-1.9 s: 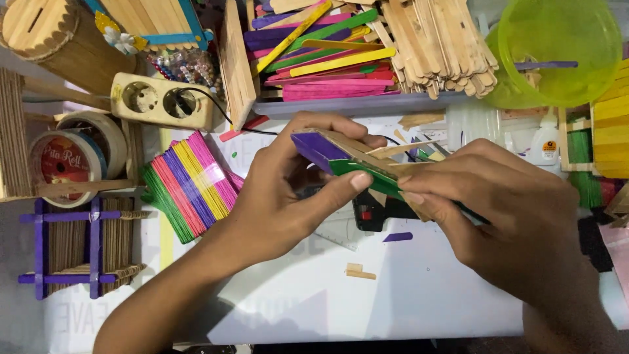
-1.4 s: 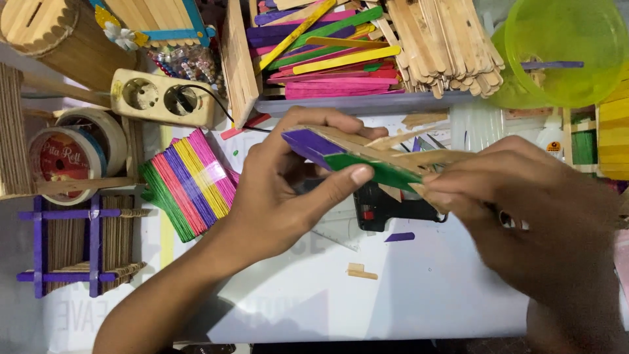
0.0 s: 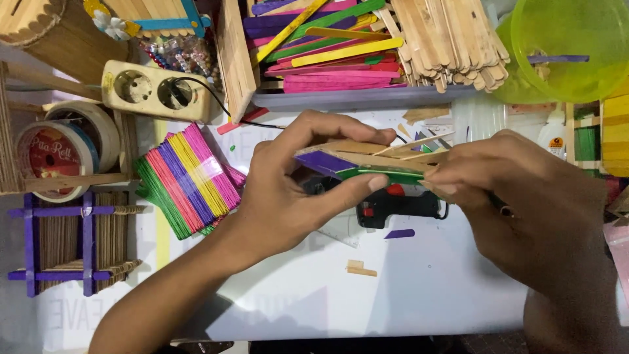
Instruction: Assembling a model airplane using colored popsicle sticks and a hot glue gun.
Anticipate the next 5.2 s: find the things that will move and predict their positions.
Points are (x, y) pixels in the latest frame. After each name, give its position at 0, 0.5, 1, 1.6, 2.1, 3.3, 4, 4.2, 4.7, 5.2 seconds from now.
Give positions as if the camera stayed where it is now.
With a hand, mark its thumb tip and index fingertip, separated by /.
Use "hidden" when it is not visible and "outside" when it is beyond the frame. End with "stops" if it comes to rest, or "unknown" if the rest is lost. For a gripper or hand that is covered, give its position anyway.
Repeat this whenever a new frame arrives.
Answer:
popsicle stick model airplane: (375, 165) (375, 167) (375, 168) (374, 168) (374, 169) (379, 174) (378, 179) (378, 179) (373, 168) (370, 172)
left hand: (381, 182)/(371, 132) (383, 188)/(373, 141) (382, 184)/(371, 143) (374, 175)/(368, 144) (374, 175)/(371, 143) (376, 184)/(375, 152) (384, 191)/(394, 160) (383, 189)/(393, 163) (362, 163)/(369, 139) (360, 171)/(367, 145)
right hand: (454, 181)/(429, 179) (450, 185)/(433, 178) (445, 186)/(429, 175) (446, 183)/(425, 177) (450, 174)/(421, 180) (449, 207)/(447, 181) (407, 182)/(403, 187) (403, 183)/(403, 189) (470, 165)/(479, 157) (408, 193)/(412, 187)

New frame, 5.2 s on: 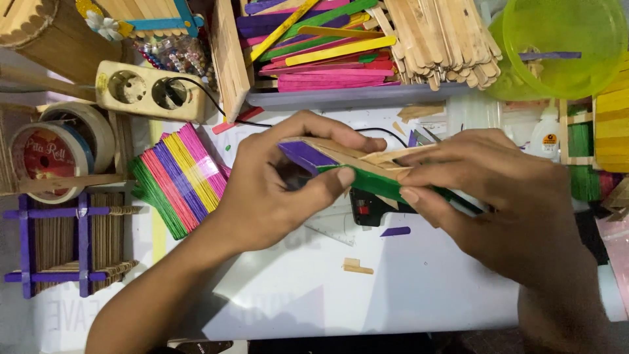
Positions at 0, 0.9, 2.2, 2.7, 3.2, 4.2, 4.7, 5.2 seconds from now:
popsicle stick model airplane: (364, 170) (361, 173) (357, 166) (361, 160) (377, 200) (376, 200) (377, 199) (363, 161)
left hand: (353, 169)/(360, 143) (376, 179)/(373, 152) (370, 174)/(359, 133) (364, 162)/(356, 115) (378, 182)/(388, 117) (379, 182)/(394, 131) (376, 182)/(396, 138) (372, 175)/(349, 82)
right hand: (403, 191)/(405, 184) (415, 200)/(401, 184) (424, 205)/(405, 189) (426, 205)/(395, 200) (402, 236)/(383, 233) (381, 234)/(379, 245) (390, 237)/(383, 235) (375, 240)/(383, 225)

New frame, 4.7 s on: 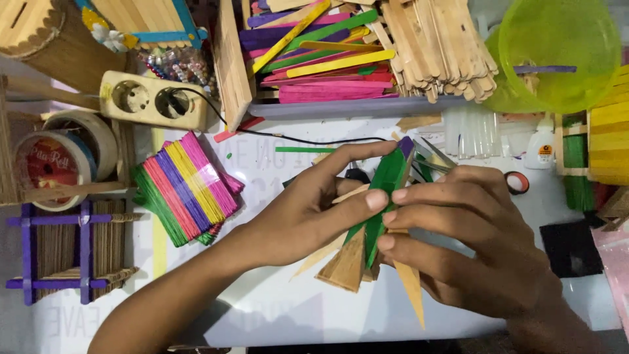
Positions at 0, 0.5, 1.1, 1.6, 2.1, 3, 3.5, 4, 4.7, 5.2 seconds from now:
popsicle stick model airplane: (377, 208) (364, 171) (352, 156) (378, 200) (371, 203) (349, 201) (359, 216) (370, 222) (374, 237) (365, 241)
left hand: (377, 193)/(397, 149) (373, 186)/(351, 94) (370, 192)/(347, 125) (370, 190)/(396, 180) (336, 131)/(371, 136) (350, 227)/(375, 196) (364, 241)/(387, 229) (369, 255)/(377, 242) (361, 268)/(370, 256) (343, 265)/(389, 223)
right hand: (390, 247)/(383, 245) (376, 248)/(383, 235) (386, 221)/(388, 218) (476, 294)/(439, 167) (414, 223)/(426, 178) (392, 222)/(393, 212) (385, 237)/(400, 230) (384, 241)/(400, 225) (387, 243)/(407, 228) (400, 252)/(408, 240)

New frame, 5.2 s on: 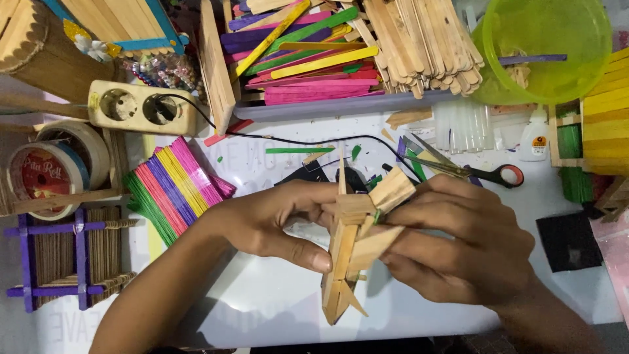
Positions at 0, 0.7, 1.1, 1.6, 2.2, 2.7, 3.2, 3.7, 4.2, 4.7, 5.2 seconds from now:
popsicle stick model airplane: (349, 244) (354, 234) (360, 238) (339, 238) (354, 223) (339, 227) (364, 209) (366, 201) (344, 194) (350, 190) (361, 169)
left hand: (326, 268)/(375, 224) (342, 263)/(351, 233) (341, 265)/(373, 225) (321, 246)/(379, 190) (334, 232)/(355, 212) (326, 224)/(373, 208) (347, 204)/(381, 148) (343, 205)/(375, 188) (329, 197)/(356, 211) (332, 191)/(371, 182) (342, 181)/(351, 144)
right hand: (383, 254)/(391, 241) (375, 245)/(390, 232) (398, 238)/(413, 224) (386, 236)/(396, 216) (380, 223)/(399, 200) (405, 217)/(427, 184) (416, 196)/(426, 164) (406, 199)/(454, 142) (379, 215)/(402, 184) (397, 189)/(399, 170) (391, 195)/(410, 149)

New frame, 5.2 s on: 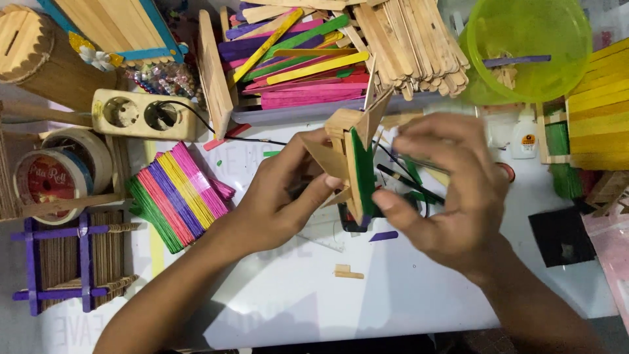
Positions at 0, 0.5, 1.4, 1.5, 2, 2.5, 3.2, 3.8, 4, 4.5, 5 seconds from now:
popsicle stick model airplane: (354, 167) (354, 173) (365, 166) (367, 163) (344, 191) (338, 182) (344, 173) (363, 170) (370, 168) (370, 176) (360, 188)
left hand: (336, 178)/(344, 143) (350, 200)/(346, 166) (317, 181)/(320, 146) (257, 143)/(277, 128) (336, 217)/(329, 174) (340, 186)/(314, 176) (331, 162)/(306, 173) (322, 197)/(313, 170) (313, 203)/(327, 150) (304, 201)/(322, 172) (305, 206)/(310, 164)
right hand: (382, 191)/(399, 146) (369, 191)/(372, 172) (404, 176)/(419, 137) (400, 172)/(414, 138) (376, 209)/(370, 172) (376, 203)/(364, 170) (392, 188)/(389, 154) (408, 190)/(404, 135) (419, 177)/(415, 136) (429, 167)/(418, 151) (408, 215)/(406, 188)

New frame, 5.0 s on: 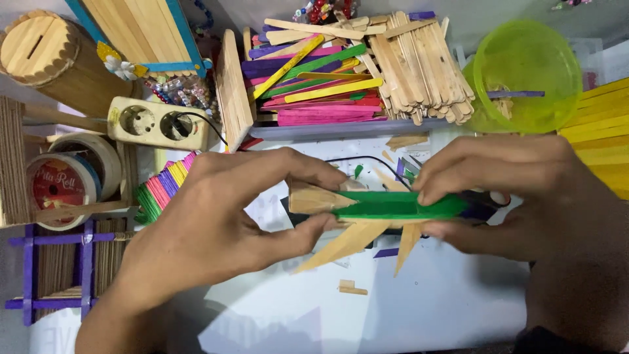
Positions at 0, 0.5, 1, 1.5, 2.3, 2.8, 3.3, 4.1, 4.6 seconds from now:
popsicle stick model airplane: (383, 206) (376, 214) (378, 218) (396, 154) (367, 137) (373, 153) (394, 162) (380, 133) (401, 153)
scissors with black and red handles: hidden hidden hidden hidden (467, 196) (503, 175) (499, 165) stops
pale yellow craft knife: hidden hidden hidden hidden (452, 201) (452, 201) (493, 195) (444, 206) (448, 215)
left hand: (334, 222)/(341, 182) (349, 240)/(358, 196) (342, 228)/(348, 146) (362, 207)/(367, 123) (353, 188)/(354, 138) (360, 194)/(355, 166) (362, 211)/(381, 154) (361, 212)/(371, 125) (380, 217)/(386, 149)
right hand: (425, 233)/(423, 207) (398, 238)/(393, 204) (391, 242)/(389, 213) (396, 192)/(393, 168) (471, 216)/(473, 206) (474, 206)/(487, 191) (486, 208)/(485, 195) (447, 205)/(422, 211) (438, 224)/(414, 219)

